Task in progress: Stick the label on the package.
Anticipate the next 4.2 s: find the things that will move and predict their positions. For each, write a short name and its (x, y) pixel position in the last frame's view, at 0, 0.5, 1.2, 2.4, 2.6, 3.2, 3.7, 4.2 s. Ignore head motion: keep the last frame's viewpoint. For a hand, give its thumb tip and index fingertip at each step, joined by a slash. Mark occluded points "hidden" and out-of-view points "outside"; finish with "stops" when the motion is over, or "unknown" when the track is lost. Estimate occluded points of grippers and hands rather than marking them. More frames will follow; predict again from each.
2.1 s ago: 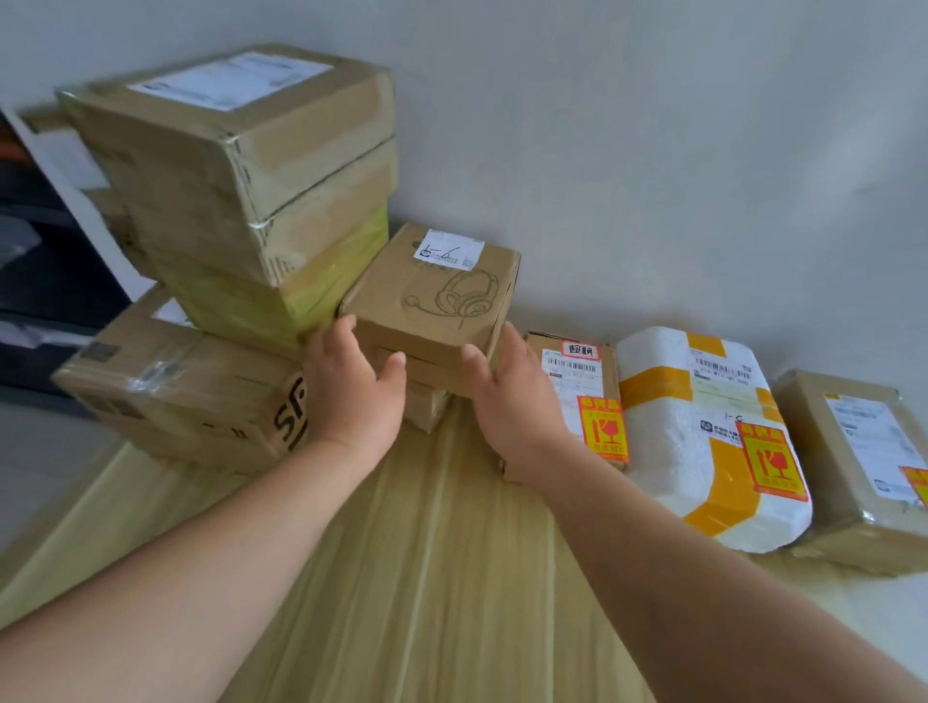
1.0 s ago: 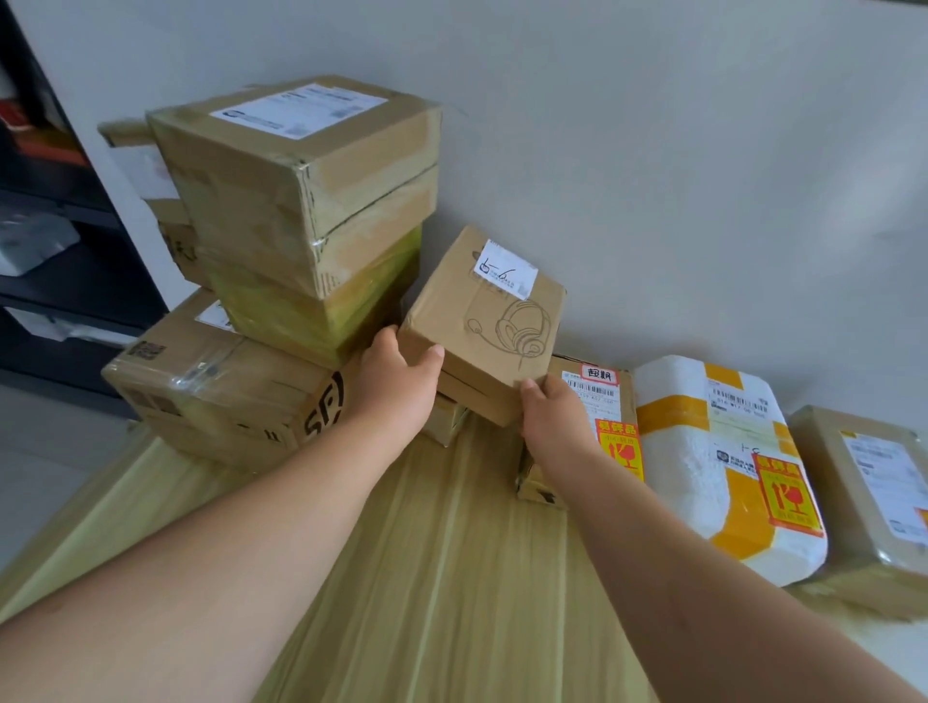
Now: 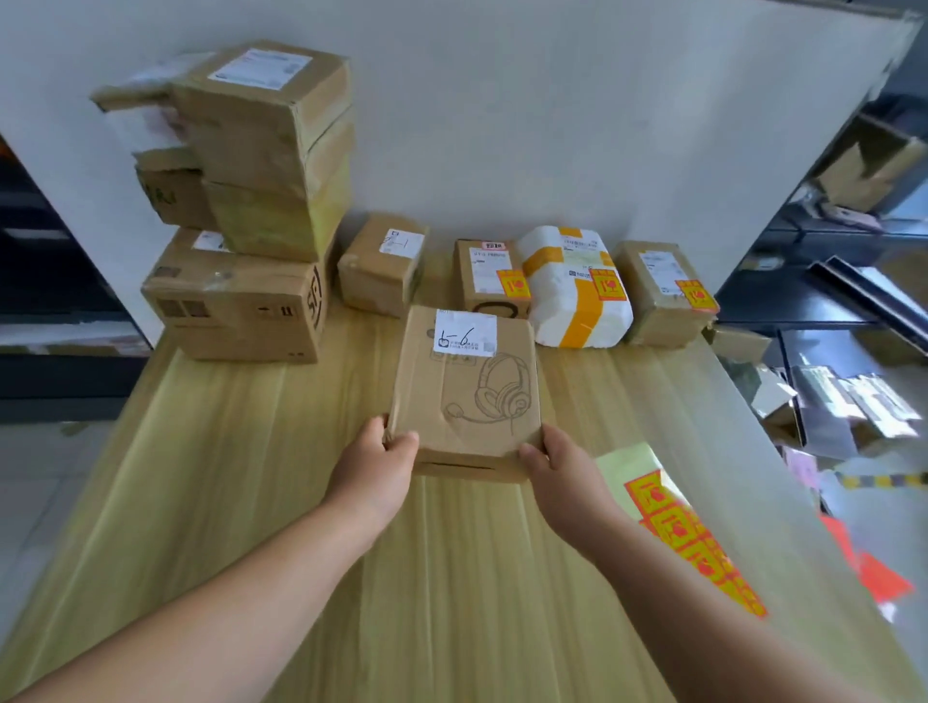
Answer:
cardboard box with headphone drawing: (465, 388) (526, 639) outside stops
yellow sheet of fragile stickers: (676, 528) (676, 528) (676, 528) (677, 563) (705, 572) (749, 567) (762, 555) (747, 564)
red and yellow fragile sticker: (651, 493) (651, 493) (651, 493) (668, 500) (665, 499) (697, 500) hidden hidden
red and yellow fragile sticker: hidden (635, 558) (635, 558) (633, 554) (657, 582) (739, 616) hidden hidden
left hand: (409, 428)/(405, 422) (424, 571)/(422, 552) (559, 572)/(523, 503) (648, 560)/(611, 519) (667, 520)/(628, 472) (730, 462)/(743, 463) (746, 478)/(753, 482) (737, 493)/(749, 479)
right hand: (525, 442)/(522, 452) (548, 584)/(544, 587) (638, 586)/(634, 559) (724, 553)/(719, 554) (750, 543)/(740, 548) (805, 515)/(801, 517) (751, 482)/(757, 479) (750, 476)/(746, 494)

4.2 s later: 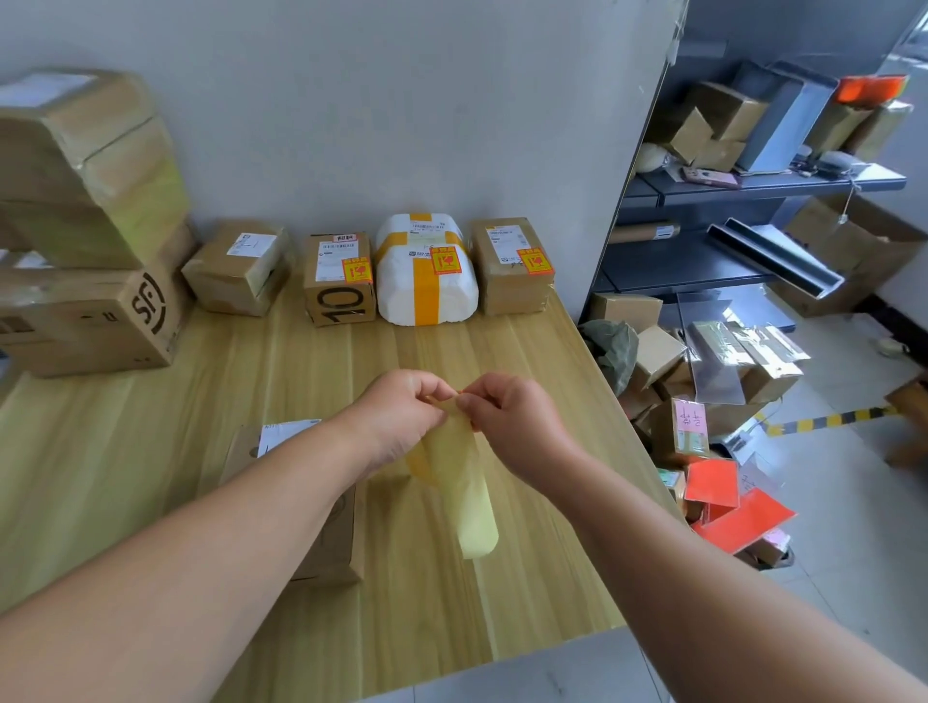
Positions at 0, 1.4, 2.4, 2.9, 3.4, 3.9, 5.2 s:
yellow sheet of fragile stickers: (458, 471) (374, 464) (444, 485) (464, 466) (433, 489) (458, 514) (491, 487)
red and yellow fragile sticker: hidden (417, 442) hidden hidden (419, 435) (418, 426) (383, 434)
red and yellow fragile sticker: hidden hidden hidden hidden (411, 530) (423, 534) (472, 508)
left hand: (446, 409)/(461, 397) (377, 404)/(416, 404) (422, 421)/(425, 426) (435, 425)/(439, 429) (417, 405)/(417, 408) (411, 400)/(411, 396) (352, 408)/(360, 407)
right hand: (459, 394)/(456, 409) (462, 417)/(441, 411) (438, 382)/(439, 418) (460, 405)/(464, 417) (454, 457)/(457, 456) (474, 460)/(469, 458) (447, 418)/(448, 420)

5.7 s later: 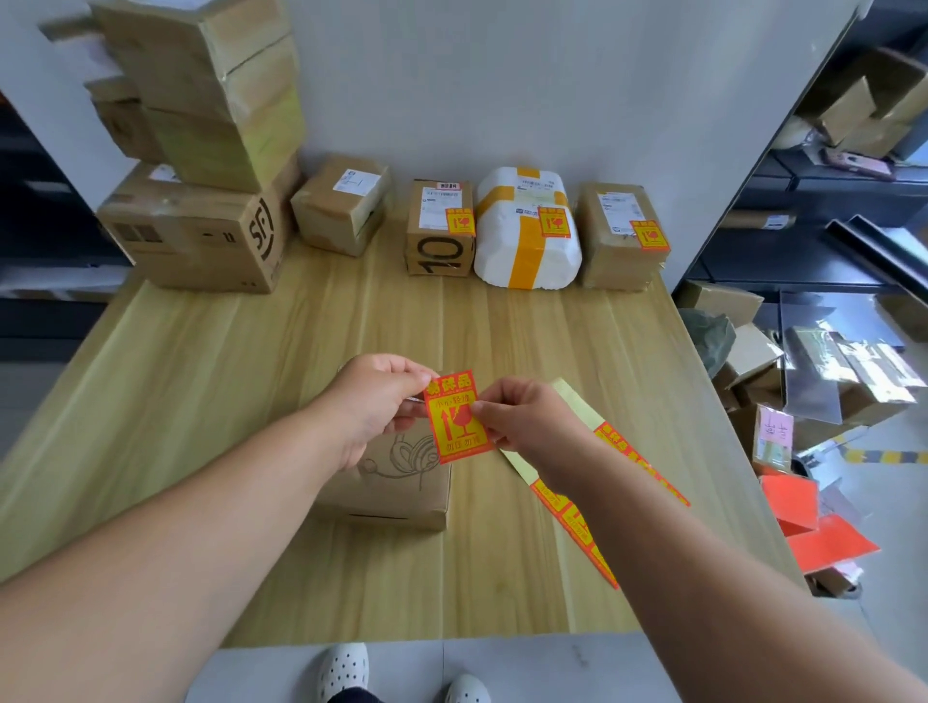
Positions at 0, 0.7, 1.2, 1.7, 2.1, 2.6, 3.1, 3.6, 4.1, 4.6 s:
red and yellow fragile sticker: (458, 416) (424, 424) (417, 425) (418, 411) stops
left hand: (425, 377)/(439, 383) (366, 417)/(375, 395) (384, 432)/(396, 403) (396, 425)/(401, 397) (403, 423)/(401, 401) (409, 412)/(408, 375) (410, 425)/(400, 376) (404, 430)/(392, 379) (404, 421)/(402, 375) (397, 439)/(389, 384)
right hand: (472, 407)/(476, 417) (436, 423)/(445, 424) (429, 418)/(437, 420) (431, 404)/(441, 404) (434, 405)/(443, 398) (424, 413)/(429, 382) (424, 424)/(443, 382) (425, 433)/(455, 390) (427, 421)/(437, 380) (429, 444)/(463, 403)

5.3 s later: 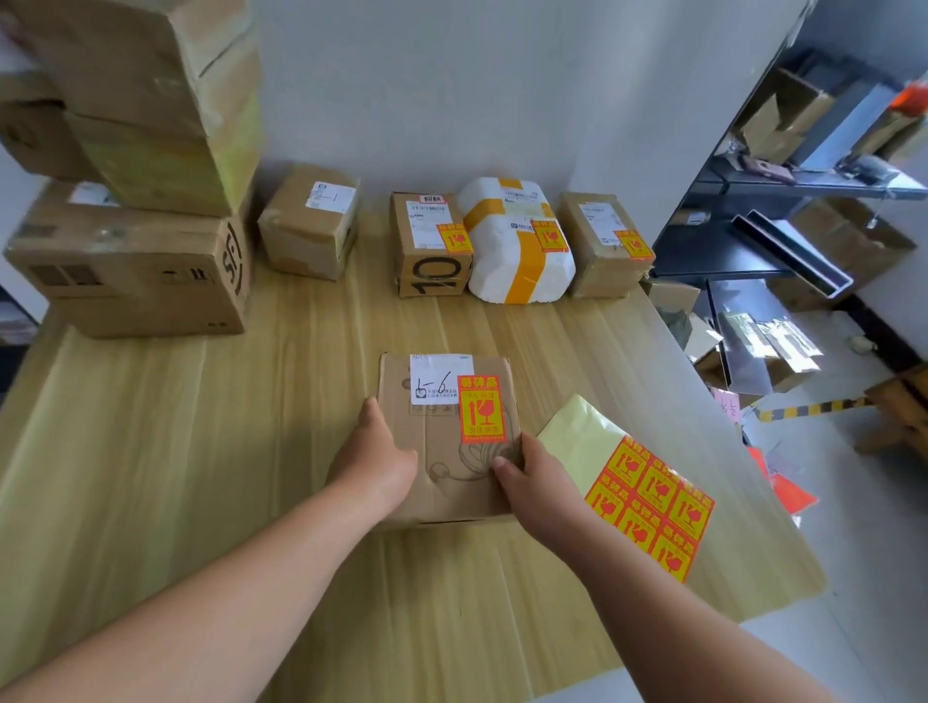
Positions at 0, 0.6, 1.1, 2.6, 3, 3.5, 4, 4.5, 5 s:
cardboard box with headphone drawing: (447, 438) (590, 329) (629, 321) stops
small taped cardboard box with white label: (310, 220) (310, 220) (310, 220) (310, 220) (310, 220) (316, 211) (333, 257) (410, 391) (433, 429)
red and yellow fragile sticker: (481, 409) (622, 306) (659, 300) (650, 297) stops
left hand: (407, 445)/(370, 392) (563, 335)/(533, 289) (628, 332)/(587, 284) (323, 220)/(269, 168) (309, 210)/(270, 181) (303, 217)/(266, 205) (311, 282)/(294, 255) (403, 463)/(369, 407) (447, 506)/(394, 444)
right hand: (498, 454)/(497, 444) (634, 333)/(635, 337) (667, 323)/(671, 321) (369, 212)/(387, 182) (330, 210)/(352, 202) (318, 231)/(331, 223) (351, 284)/(365, 253) (438, 448)/(450, 389) (506, 497)/(518, 433)

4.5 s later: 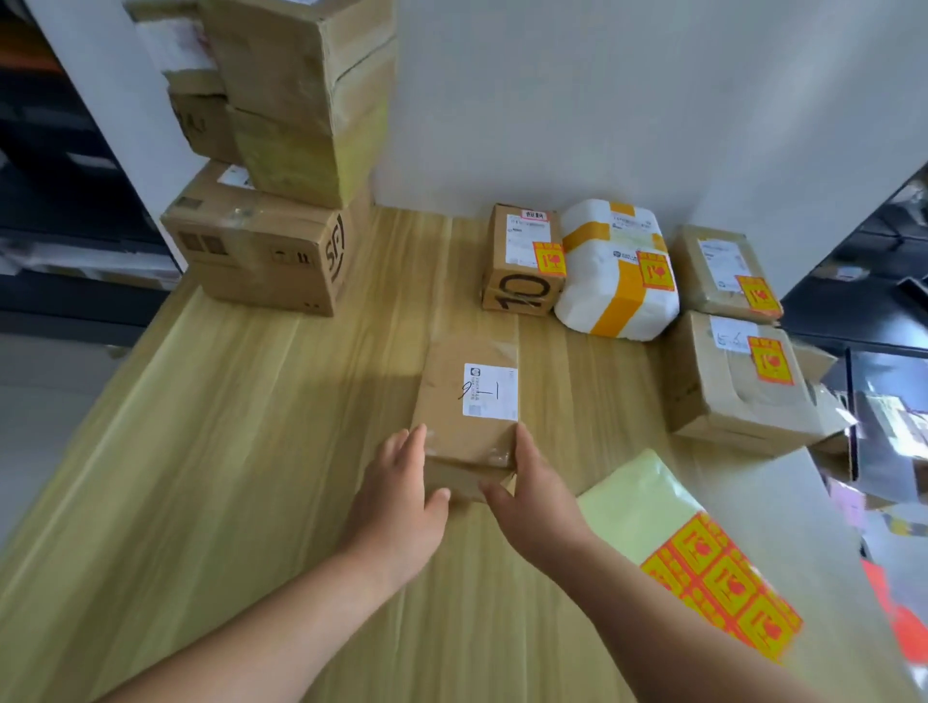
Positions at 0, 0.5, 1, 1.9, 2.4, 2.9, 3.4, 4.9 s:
small taped cardboard box with white label: (468, 410) (484, 453) stops
yellow sheet of fragile stickers: (689, 555) (689, 555) (664, 571) (671, 568) (679, 499) (662, 461) (676, 488) (717, 557)
red and yellow fragile sticker: (664, 574) (664, 574) (639, 575) (634, 566) (640, 548) (647, 528) (655, 503) (653, 505)
left hand: (444, 484)/(423, 418) (478, 543)/(439, 463) (652, 596)/(600, 549) (649, 567)/(655, 564) (689, 540)/(691, 533) (682, 519)/(686, 517) (634, 489)/(658, 477) (706, 529)/(709, 537)
right hand: (484, 477)/(510, 418) (545, 550)/(573, 483) (732, 579)/(742, 547) (711, 582)/(715, 552) (695, 549)/(726, 574) (710, 545)/(717, 561) (747, 565)/(775, 585) (786, 508)/(774, 512)

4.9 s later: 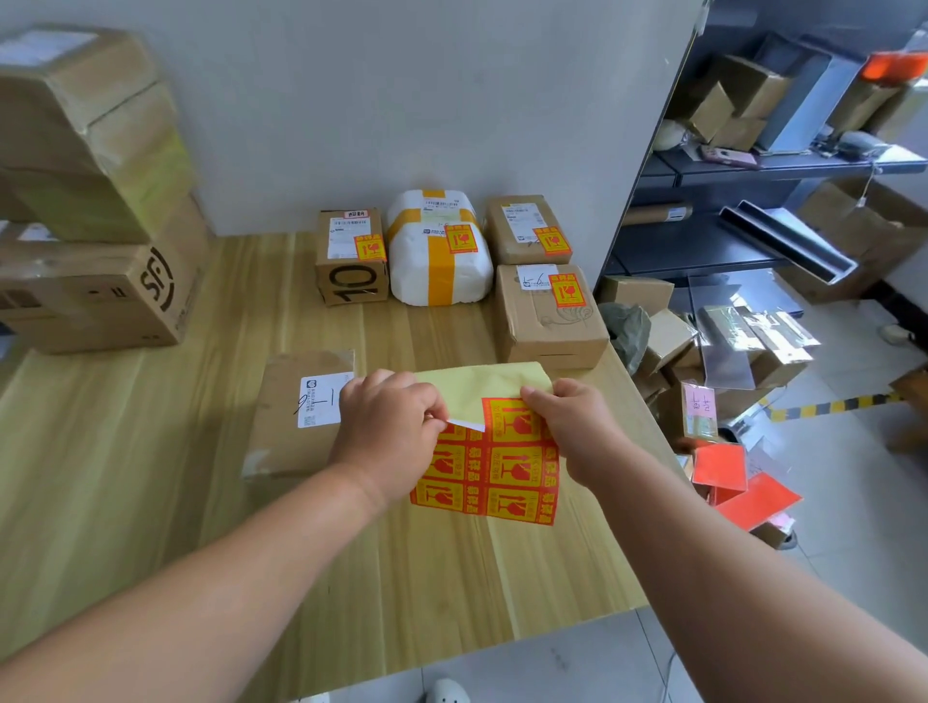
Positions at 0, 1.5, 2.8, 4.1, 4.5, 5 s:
small taped cardboard box with white label: (299, 416) (299, 416) (299, 416) (305, 425) (287, 434) (285, 429)
yellow sheet of fragile stickers: (481, 439) (494, 439) (517, 435) stops
red and yellow fragile sticker: (458, 422) (413, 376) (348, 411) (354, 415) (327, 404) (310, 408)
left hand: (442, 412)/(444, 418) (399, 375)/(394, 371) (306, 418)/(325, 412) (288, 398)/(238, 374) (259, 409)/(202, 413) (257, 407)/(246, 376)
right hand: (521, 386)/(527, 395) (548, 447)/(544, 442) (376, 409)/(372, 415) (368, 423)/(363, 423) (348, 399)/(341, 406) (330, 393)/(326, 401)

